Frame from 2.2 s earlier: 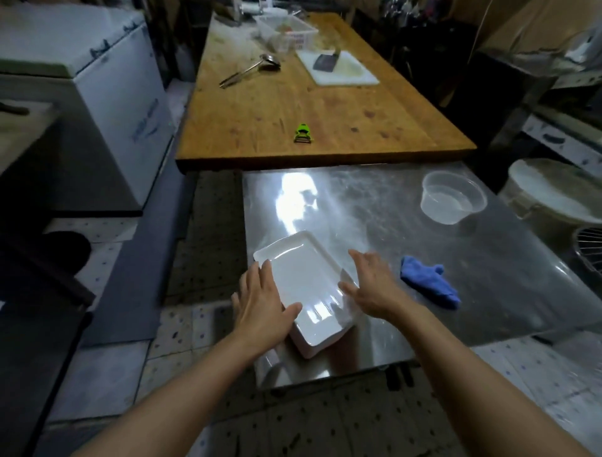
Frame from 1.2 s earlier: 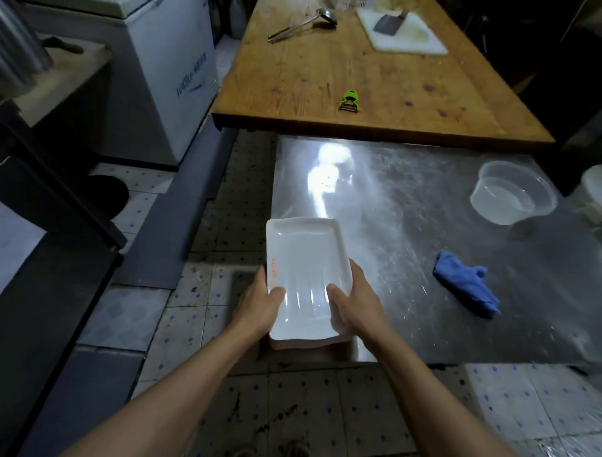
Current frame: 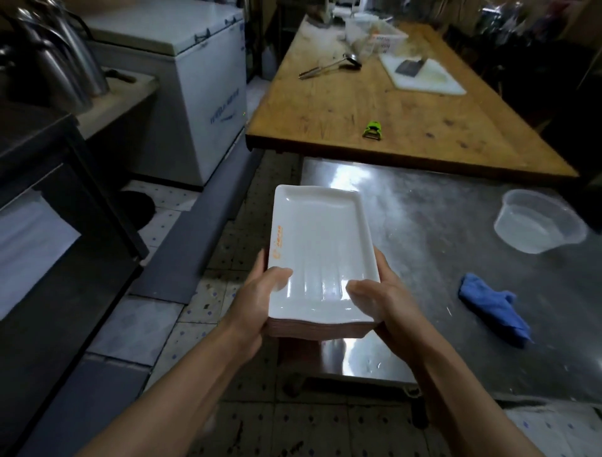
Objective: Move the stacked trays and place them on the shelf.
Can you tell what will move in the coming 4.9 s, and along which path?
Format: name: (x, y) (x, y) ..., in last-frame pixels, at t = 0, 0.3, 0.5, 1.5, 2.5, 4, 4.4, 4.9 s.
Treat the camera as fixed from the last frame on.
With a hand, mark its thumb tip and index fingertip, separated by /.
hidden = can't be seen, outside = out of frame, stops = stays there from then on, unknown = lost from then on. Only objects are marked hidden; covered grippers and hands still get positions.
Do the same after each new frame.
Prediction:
stack of white rectangular trays with red rims: (322, 258) (308, 163) (261, 99) outside outside outside outside outside
left hand: (291, 271)/(296, 247) (261, 187)/(264, 149) (213, 131)/(199, 76) outside outside outside outside outside
right hand: (346, 289)/(344, 239) (354, 208)/(340, 140) (319, 156)/(293, 81) outside outside outside outside outside

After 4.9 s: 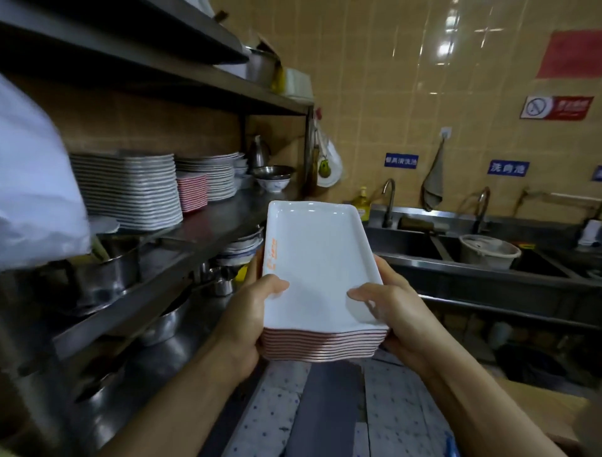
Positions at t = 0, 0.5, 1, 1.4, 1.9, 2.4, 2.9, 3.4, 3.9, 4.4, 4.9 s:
stack of white rectangular trays with red rims: (320, 277) (307, 204) (284, 179) (250, 173) (221, 167) (212, 164) (217, 162) (215, 162) (210, 161) stops
left hand: (287, 284)/(296, 249) (291, 208)/(293, 190) (275, 182)/(273, 168) (241, 176)/(235, 165) (215, 168)/(205, 159) (208, 167)/(203, 158) (207, 164)/(203, 161) (207, 162)/(205, 162) (203, 159)/(206, 160) (205, 141)/(194, 153) (209, 178)/(204, 151)
right hand: (347, 294)/(344, 248) (325, 211)/(315, 189) (297, 182)/(287, 169) (262, 174)/(253, 164) (233, 169)/(221, 161) (221, 165)/(209, 158) (224, 150)/(219, 150) (229, 187)/(221, 153) (219, 181)/(216, 153) (214, 179)/(210, 150) (214, 178)/(210, 149)

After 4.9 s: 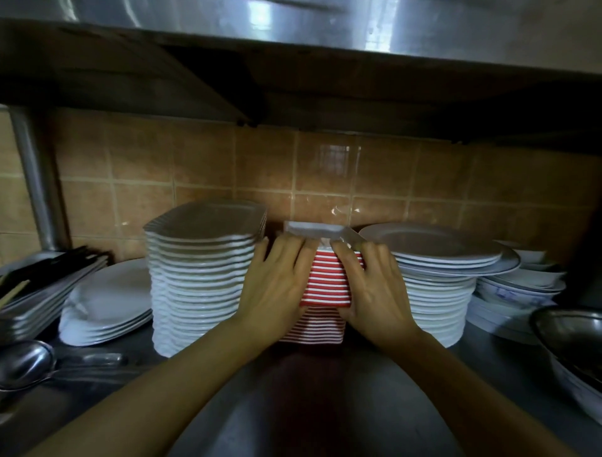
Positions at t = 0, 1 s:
stack of white rectangular trays with red rims: (322, 266) (317, 251)
left hand: (305, 307)/(309, 245) (295, 309)/(296, 246)
right hand: (331, 309)/(340, 242) (328, 293)/(325, 234)

